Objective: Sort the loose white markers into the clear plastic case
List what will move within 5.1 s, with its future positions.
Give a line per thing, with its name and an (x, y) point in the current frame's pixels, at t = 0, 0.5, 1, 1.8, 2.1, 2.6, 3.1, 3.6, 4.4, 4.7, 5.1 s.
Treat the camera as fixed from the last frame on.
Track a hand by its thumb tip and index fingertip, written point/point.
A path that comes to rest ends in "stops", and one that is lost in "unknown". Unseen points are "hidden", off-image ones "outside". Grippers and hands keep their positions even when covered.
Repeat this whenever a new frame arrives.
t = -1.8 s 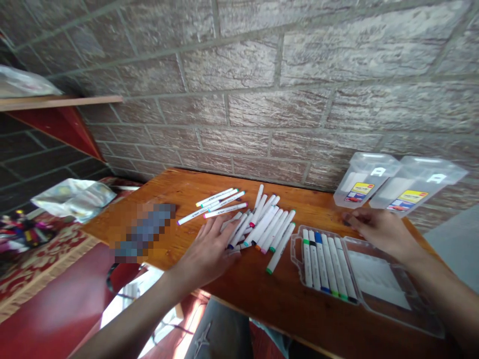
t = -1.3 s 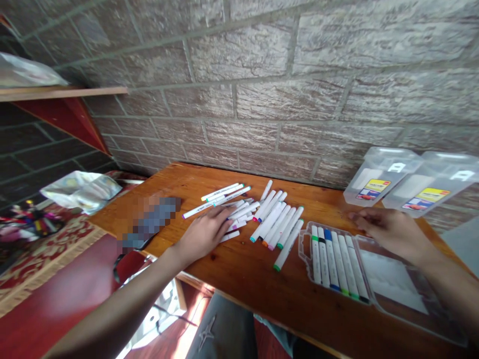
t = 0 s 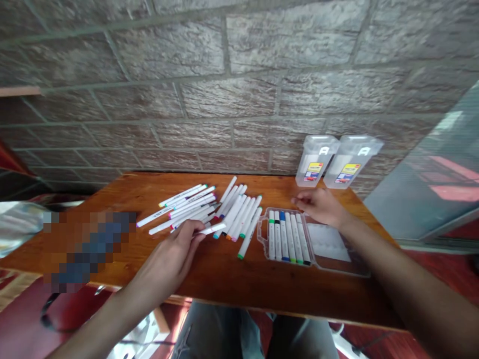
white marker with pink ends: (211, 229) (261, 178) (254, 183) (257, 191) (263, 189) (275, 189) stops
left hand: (202, 236)/(204, 233) (265, 178)/(266, 187) (255, 185)/(256, 192) (263, 193)/(264, 192) (254, 185)/(255, 185) (263, 196)/(265, 195) (259, 193)/(262, 192) (262, 198)/(264, 192) (260, 195)/(264, 191) (259, 197)/(265, 185) (261, 198)/(266, 186)
right hand: (293, 199)/(300, 209) (279, 206)/(285, 217) (271, 192)/(278, 197) (267, 206)/(271, 214) (273, 192)/(275, 200) (280, 184)/(282, 187) (276, 188)/(277, 192) (277, 187)/(279, 191) (278, 185)/(281, 190) (282, 184)/(285, 188) (282, 183)/(286, 188)

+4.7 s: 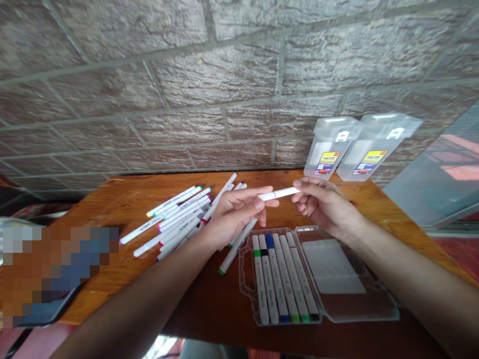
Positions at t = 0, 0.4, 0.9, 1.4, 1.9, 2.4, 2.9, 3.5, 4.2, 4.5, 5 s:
left hand: (264, 204)/(271, 187) (266, 206)/(272, 188) (260, 200)/(273, 196) (261, 200)/(272, 200) (270, 211)/(272, 193) (262, 202)/(269, 191) (263, 194)/(265, 189) (262, 194)/(263, 194) (264, 196)/(261, 200) (267, 200)/(264, 197) (268, 201)/(265, 198)
right hand: (292, 184)/(296, 188) (292, 183)/(297, 188) (294, 184)/(298, 189) (293, 186)/(297, 191) (294, 182)/(298, 191) (295, 181)/(300, 190) (295, 181)/(296, 186) (291, 185)/(292, 189) (287, 191)/(288, 195) stops

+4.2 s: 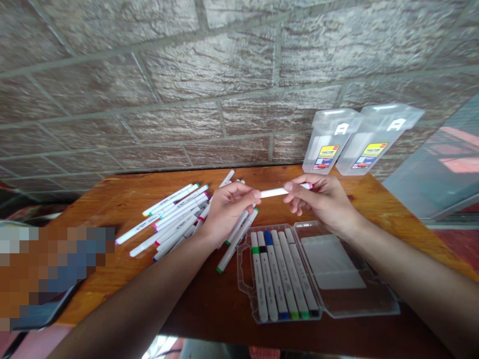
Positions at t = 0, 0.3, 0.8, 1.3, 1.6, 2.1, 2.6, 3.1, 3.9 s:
white marker with pink ends: (281, 191) (281, 191) (279, 192) (278, 194) (277, 197) (278, 203) (278, 204) (276, 198) (266, 189)
left hand: (262, 193)/(258, 197) (265, 196)/(262, 193) (266, 197)/(262, 194) (265, 197)/(263, 194) (268, 200)/(267, 199) (273, 207)/(271, 204) (274, 208)/(274, 205) (263, 195)/(264, 195) (248, 180)/(247, 183)
right hand: (285, 186)/(286, 191) (285, 188)/(286, 192) (284, 189)/(285, 192) (282, 191)/(283, 195) (278, 199)/(280, 195) (270, 212)/(273, 207) (270, 209)/(274, 208) (274, 200)/(274, 199) (283, 190)/(277, 186)

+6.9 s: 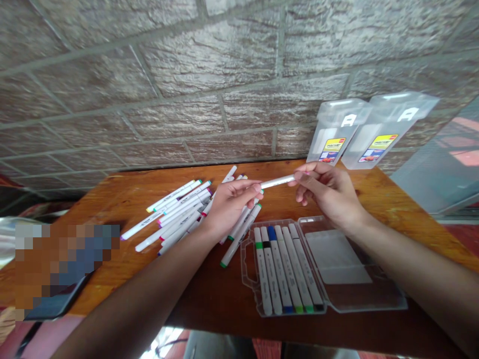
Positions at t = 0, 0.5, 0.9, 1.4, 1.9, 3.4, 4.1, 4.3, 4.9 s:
white marker with pink ends: (279, 182) (279, 190) (280, 197) (278, 195) (274, 183) (278, 179) stops
left hand: (263, 186)/(266, 186) (269, 195)/(268, 193) (273, 202)/(274, 200) (272, 196)/(271, 193) (258, 184)/(260, 182) (254, 182)/(262, 177) (261, 192)/(268, 177) (259, 187)/(269, 176) (260, 185)/(267, 177)
right hand: (294, 173)/(296, 176) (277, 195)/(285, 192) (274, 205)/(284, 204) (275, 199)/(278, 199) (283, 186)/(283, 182) (300, 168)/(296, 170) stops

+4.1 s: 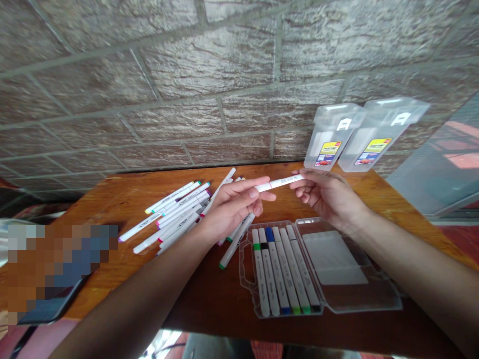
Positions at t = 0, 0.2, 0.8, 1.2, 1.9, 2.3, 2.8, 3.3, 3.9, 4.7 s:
white marker with pink ends: (280, 182) (280, 182) (280, 180) (279, 181) (278, 184) (275, 185) (275, 186) (278, 198) stops
left hand: (260, 193)/(267, 178) (257, 188)/(268, 178) (259, 186)/(266, 178) (257, 183)/(262, 182) (260, 187)/(261, 184) (261, 188)/(261, 185) (261, 189)/(260, 187) (271, 200)/(266, 199) (273, 203)/(270, 199) (268, 197)/(267, 196)
right hand: (297, 171)/(294, 173) (298, 171)/(294, 173) (299, 169)/(296, 173) (297, 170)/(295, 174) (293, 174)/(294, 178) (291, 178)/(292, 179) (287, 184)/(288, 183) (274, 204)/(279, 202) (273, 207)/(279, 206) (274, 202)/(273, 201)

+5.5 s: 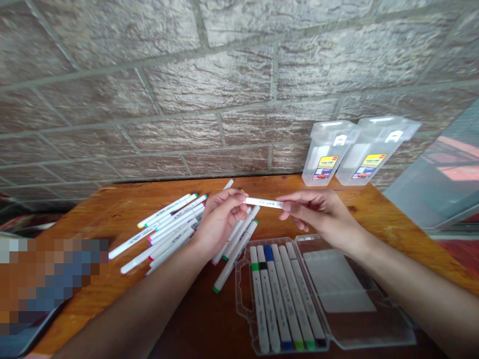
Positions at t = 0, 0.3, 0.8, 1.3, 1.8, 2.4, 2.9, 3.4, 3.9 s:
white marker with pink ends: (266, 202) (266, 201) (266, 201) (266, 198) (265, 192) (269, 189) (272, 191) (273, 192) (272, 195)
left hand: (248, 196)/(247, 199) (245, 196)/(244, 196) (244, 195)/(243, 195) (242, 194)/(244, 191) (239, 189)/(246, 188) (242, 191)/(251, 184) (245, 196)/(254, 187) (250, 195)/(256, 190) (255, 199)/(257, 198)
right hand: (283, 205)/(275, 202) (286, 202)/(276, 198) (291, 203)/(277, 196) (295, 201)/(281, 193) (294, 196)/(286, 186) (295, 184)/(290, 187) (296, 185)/(291, 188) (297, 184)/(294, 186) (294, 189)/(289, 190)

